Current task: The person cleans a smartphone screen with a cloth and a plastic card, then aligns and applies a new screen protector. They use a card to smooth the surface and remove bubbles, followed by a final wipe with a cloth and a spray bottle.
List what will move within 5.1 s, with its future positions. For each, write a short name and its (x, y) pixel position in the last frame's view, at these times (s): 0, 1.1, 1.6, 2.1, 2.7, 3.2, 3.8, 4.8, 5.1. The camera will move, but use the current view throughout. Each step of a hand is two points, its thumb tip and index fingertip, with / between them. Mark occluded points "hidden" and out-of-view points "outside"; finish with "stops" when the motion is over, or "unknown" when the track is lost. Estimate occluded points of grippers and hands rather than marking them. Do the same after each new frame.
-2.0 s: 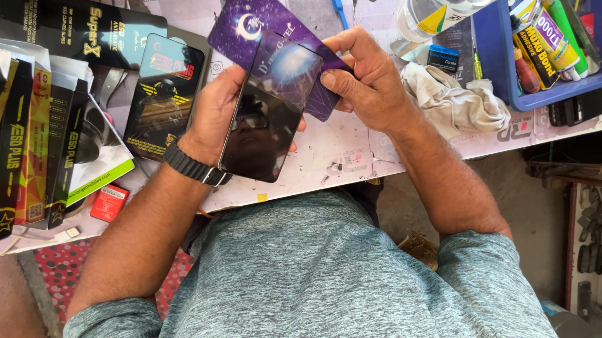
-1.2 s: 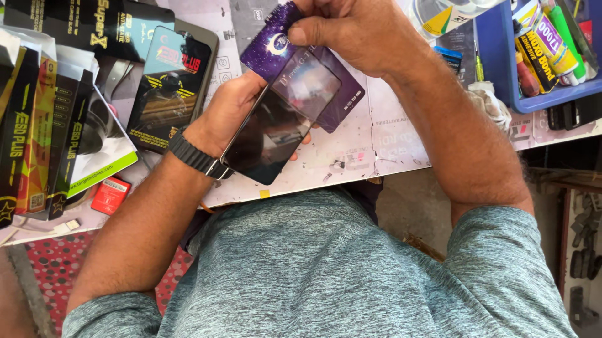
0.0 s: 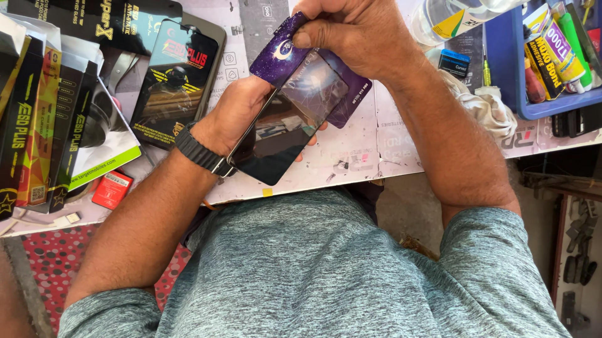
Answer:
purple galaxy-print plastic card: (310, 71) (311, 71) (311, 69) (309, 73) (308, 77) (307, 80) (308, 83) (306, 84) (306, 88)
left hand: (281, 67)/(318, 98) (283, 64)/(320, 94) (277, 60)/(314, 84) (279, 61)/(316, 91) (279, 58)/(318, 94) (281, 64)/(319, 90) (283, 66)/(321, 93) (279, 68)/(305, 84) (282, 65)/(316, 96)
right hand: (298, 40)/(295, 31) (301, 39)/(296, 30) (303, 36)/(313, 30) (301, 40)/(303, 31) (292, 48)/(294, 36) (287, 51)/(290, 38) (285, 58)/(287, 44) (285, 57)/(287, 43) (282, 63)/(288, 52)

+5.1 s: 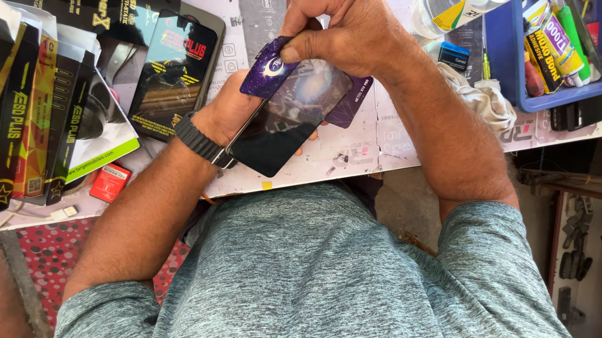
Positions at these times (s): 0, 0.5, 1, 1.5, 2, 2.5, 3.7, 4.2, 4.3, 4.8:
black smartphone with cracked screen protector: (290, 115) (290, 115) (291, 116) (290, 114) (287, 112) (288, 114) (288, 113) (284, 86) stops
purple galaxy-print plastic card: (306, 83) (305, 84) (304, 88) (303, 86) (301, 84) (301, 89) (304, 87) (292, 60) (294, 61) (296, 55)
left hand: (282, 59)/(315, 92) (282, 62)/(319, 92) (283, 68)/(312, 81) (283, 66)/(306, 76) (280, 63)/(298, 69) (278, 68)/(293, 73) (284, 60)/(312, 80) (273, 51)/(310, 62) (271, 48)/(310, 61) (261, 43)/(304, 51)
right hand: (282, 57)/(288, 46) (280, 63)/(283, 50) (274, 72)/(282, 62) (277, 67)/(276, 54) (279, 59)/(278, 45) (280, 70)/(283, 59) (281, 60)/(282, 47) (337, 71)/(335, 47) (337, 74)/(337, 52) (339, 80)/(342, 73)

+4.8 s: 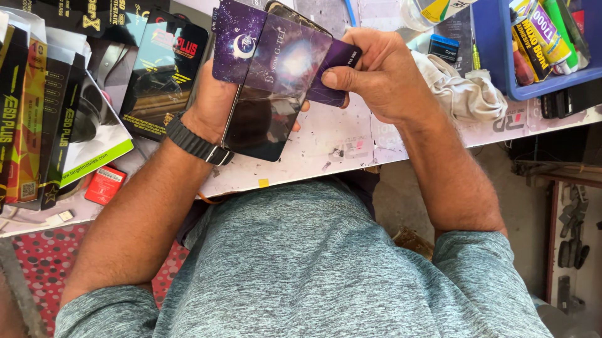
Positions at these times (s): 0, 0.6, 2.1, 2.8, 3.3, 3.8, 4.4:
black smartphone with cracked screen protector: (277, 84) (276, 85) (272, 79) (271, 75) stops
purple galaxy-print plastic card: (285, 54) (285, 58) (274, 55) (273, 54) (274, 56) stops
left hand: (249, 44)/(293, 51) (251, 41)/(299, 58) (227, 29)/(282, 38) (228, 30)/(281, 37) (235, 36)/(272, 37) (221, 30)/(259, 29) (232, 27)/(278, 39)
right hand: (328, 78)/(332, 72) (328, 81)/(331, 73) (315, 79)/(321, 73) (313, 81)/(317, 77) (312, 83)/(317, 80) (310, 84)/(317, 83) (309, 87)/(315, 83)

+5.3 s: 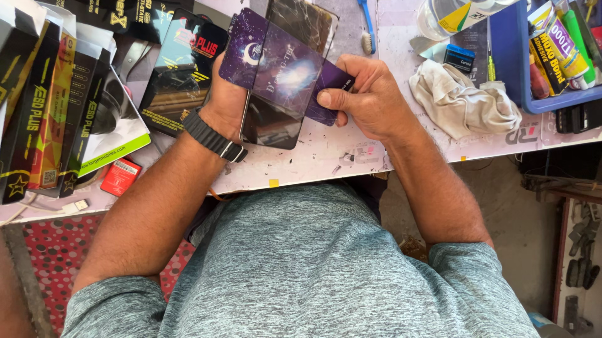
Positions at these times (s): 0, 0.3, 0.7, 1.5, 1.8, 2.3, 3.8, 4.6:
purple galaxy-print plastic card: (286, 68) (283, 68) (284, 69) (283, 71) (282, 72) (281, 70) (281, 76) (282, 81)
left hand: (254, 40)/(282, 47) (251, 38)/(280, 44) (248, 36)/(280, 42) (253, 38)/(277, 42) (252, 33)/(279, 40) (249, 41)/(279, 49) (256, 25)/(300, 43) (265, 27)/(281, 39)
right hand: (321, 97)/(327, 92) (320, 97)/(326, 94) (320, 97)/(327, 94) (318, 101)/(327, 96) (318, 102)/(326, 98) (317, 99)/(324, 96) (318, 104)/(316, 90) (318, 110)/(313, 93)

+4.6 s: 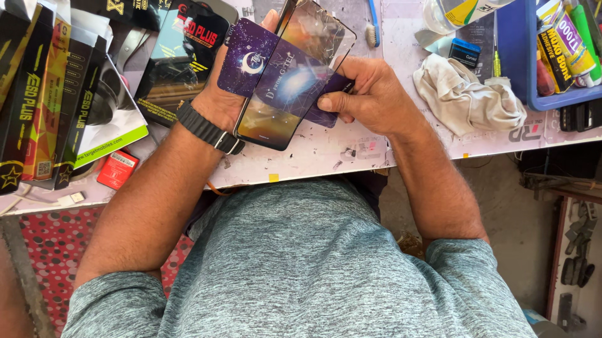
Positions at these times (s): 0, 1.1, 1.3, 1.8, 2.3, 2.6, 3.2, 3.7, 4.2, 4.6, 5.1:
black smartphone with cracked screen protector: (291, 77) (287, 78) (286, 78) (285, 80) (286, 81) (285, 81) (286, 79) (284, 75) (281, 72) (278, 69) (274, 69)
purple galaxy-print plastic card: (285, 74) (284, 78) (284, 78) (284, 82) (284, 84) (283, 85) (283, 86) (283, 85) (281, 84) (278, 89) (277, 88)
left hand: (269, 18)/(285, 30) (272, 16)/(291, 32) (273, 16)/(291, 33) (274, 14)/(298, 39) (272, 16)/(297, 36) (273, 17)/(302, 38) (270, 15)/(295, 34) (261, 10)/(291, 32) (254, 8)/(290, 17) (244, 7)/(280, 13) (239, 8)/(275, 13)
right hand: (321, 105)/(316, 87) (320, 108)/(316, 89) (321, 108)/(316, 90) (320, 110)/(317, 92) (321, 112)/(314, 91) (320, 113)/(312, 91) (320, 112)/(309, 84) (320, 110)/(324, 101) stops

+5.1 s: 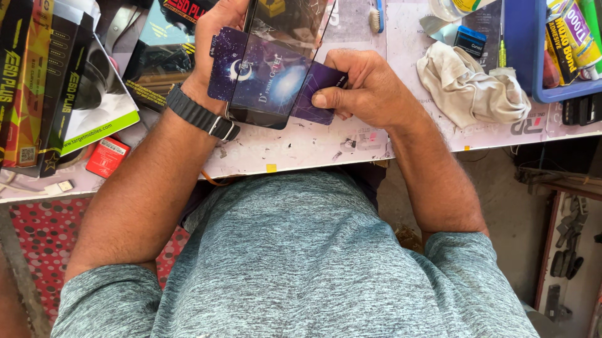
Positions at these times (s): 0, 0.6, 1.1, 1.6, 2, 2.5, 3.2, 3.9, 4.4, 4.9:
black smartphone with cracked screen protector: (274, 56) (273, 56) (278, 59) (276, 58) (274, 57) (272, 59) (271, 57) (268, 48) (267, 43) (267, 42)
purple galaxy-print plastic card: (277, 76) (276, 75) (272, 79) (272, 77) (272, 73) (269, 73) stops
left hand: outside outside/(276, 4) outside outside (249, 1)/(273, 3) (248, 0)/(270, 2) outside/(268, 5) outside outside outside
right hand: (315, 101)/(327, 95) (317, 100)/(328, 95) (312, 104)/(313, 93) (313, 102)/(311, 89) (312, 101)/(316, 91) (311, 99)/(312, 87) (311, 100)/(323, 95) (309, 98)/(322, 94) (305, 100)/(316, 97) (306, 99)/(316, 97)

